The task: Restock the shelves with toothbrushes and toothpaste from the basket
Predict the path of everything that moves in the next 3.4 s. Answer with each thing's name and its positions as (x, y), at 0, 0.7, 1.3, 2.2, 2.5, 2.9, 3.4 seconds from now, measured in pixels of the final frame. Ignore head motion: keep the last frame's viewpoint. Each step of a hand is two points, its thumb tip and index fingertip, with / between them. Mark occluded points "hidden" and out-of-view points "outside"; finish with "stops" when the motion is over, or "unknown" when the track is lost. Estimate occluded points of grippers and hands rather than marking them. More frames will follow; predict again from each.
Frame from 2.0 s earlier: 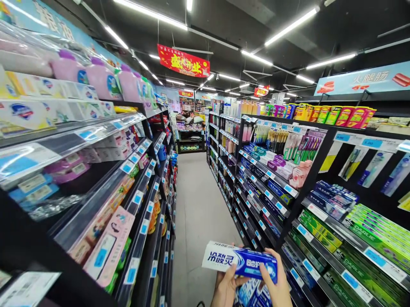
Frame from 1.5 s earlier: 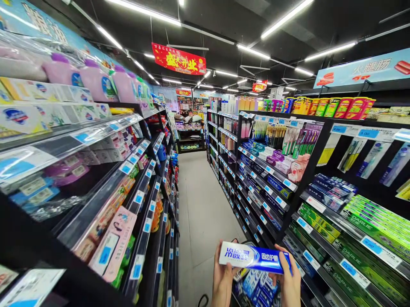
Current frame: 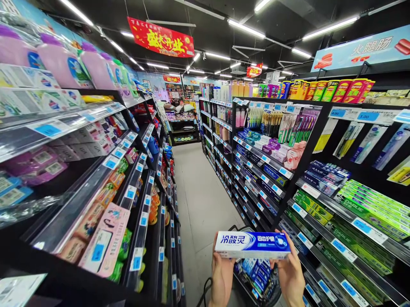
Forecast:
white and dark blue toothpaste box: (252, 245) (248, 250) (250, 249) (246, 248) (247, 246) (244, 255) (247, 254)
left hand: (214, 250)/(219, 232) (216, 250)/(218, 233) (232, 256)/(220, 233) (220, 249)/(215, 230) (220, 246)/(218, 230) (217, 247)/(217, 237) (227, 247)/(223, 239)
right hand: (289, 249)/(282, 232) (284, 242)/(281, 240) (285, 244)/(282, 243) (275, 243)/(274, 233) (275, 244)/(273, 236) (269, 253)/(268, 237) (266, 267)/(273, 247)

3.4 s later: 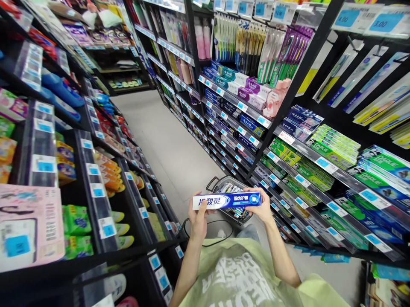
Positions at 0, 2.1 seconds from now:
left hand: (206, 200)/(201, 193) (230, 229)/(230, 229)

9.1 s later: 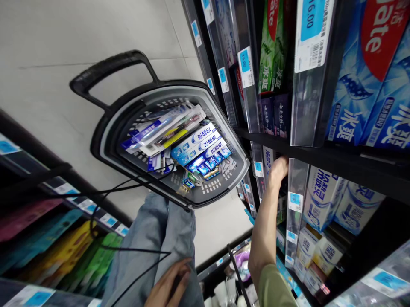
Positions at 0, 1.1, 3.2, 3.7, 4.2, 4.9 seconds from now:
white and dark blue toothpaste box: hidden (272, 168) outside hidden hidden hidden
left hand: (185, 275)/(190, 260) (184, 276)/(190, 260) outside unknown

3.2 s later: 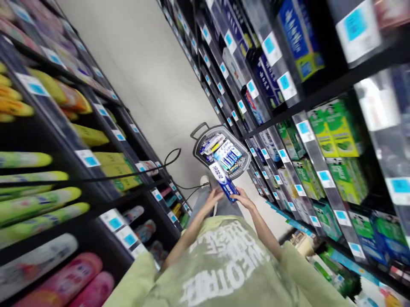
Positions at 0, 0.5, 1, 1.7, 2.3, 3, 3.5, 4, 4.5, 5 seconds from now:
white and dark blue toothpaste box: (224, 182) (225, 208) (220, 207) (217, 205) (214, 205) (213, 212) (212, 212) (213, 213) (217, 212) (226, 204)
left hand: (221, 193)/(221, 190) (204, 197)/(204, 190) (192, 195)/(197, 187) (189, 194)/(193, 185) (186, 192)/(189, 186) (183, 195)/(181, 187) (186, 198)/(183, 189) (187, 199)/(184, 190) (201, 203)/(197, 191) (216, 197)/(213, 195)
right hand: (230, 196)/(230, 192) (250, 205)/(245, 203) (249, 205)/(241, 205) (241, 209)/(240, 197) (237, 210)/(240, 195) (239, 211)/(235, 204) (241, 214)/(236, 209) (241, 215)/(237, 210) (234, 216)/(238, 205) (238, 212)/(240, 204)

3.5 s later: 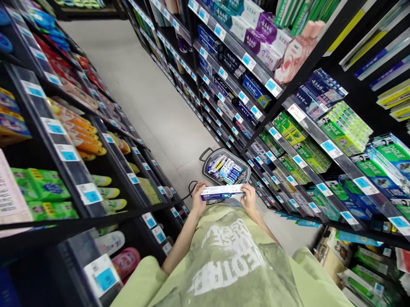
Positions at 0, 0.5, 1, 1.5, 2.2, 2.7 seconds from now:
white and dark blue toothpaste box: (223, 192) (224, 192) (227, 196) (235, 201) (247, 192) (258, 167)
left hand: (205, 185)/(202, 182) (205, 186)/(203, 183) (215, 191)/(211, 186) (225, 194)/(222, 196) (236, 194)/(233, 196) (240, 205)/(241, 207)
right hand: (245, 196)/(240, 190) (245, 196)/(240, 190) (240, 200)/(242, 194) (245, 206)/(245, 200) (257, 190)/(255, 186) (259, 172)/(264, 172)

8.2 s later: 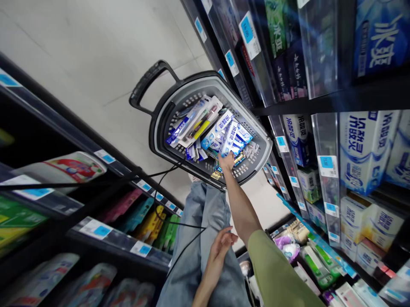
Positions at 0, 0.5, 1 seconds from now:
white and light blue toothpaste box: (229, 139) (251, 211) outside
left hand: (231, 236)/(233, 229) (241, 292)/(238, 272) unknown
right hand: (219, 153)/(227, 151) (254, 246)/(251, 230) unknown

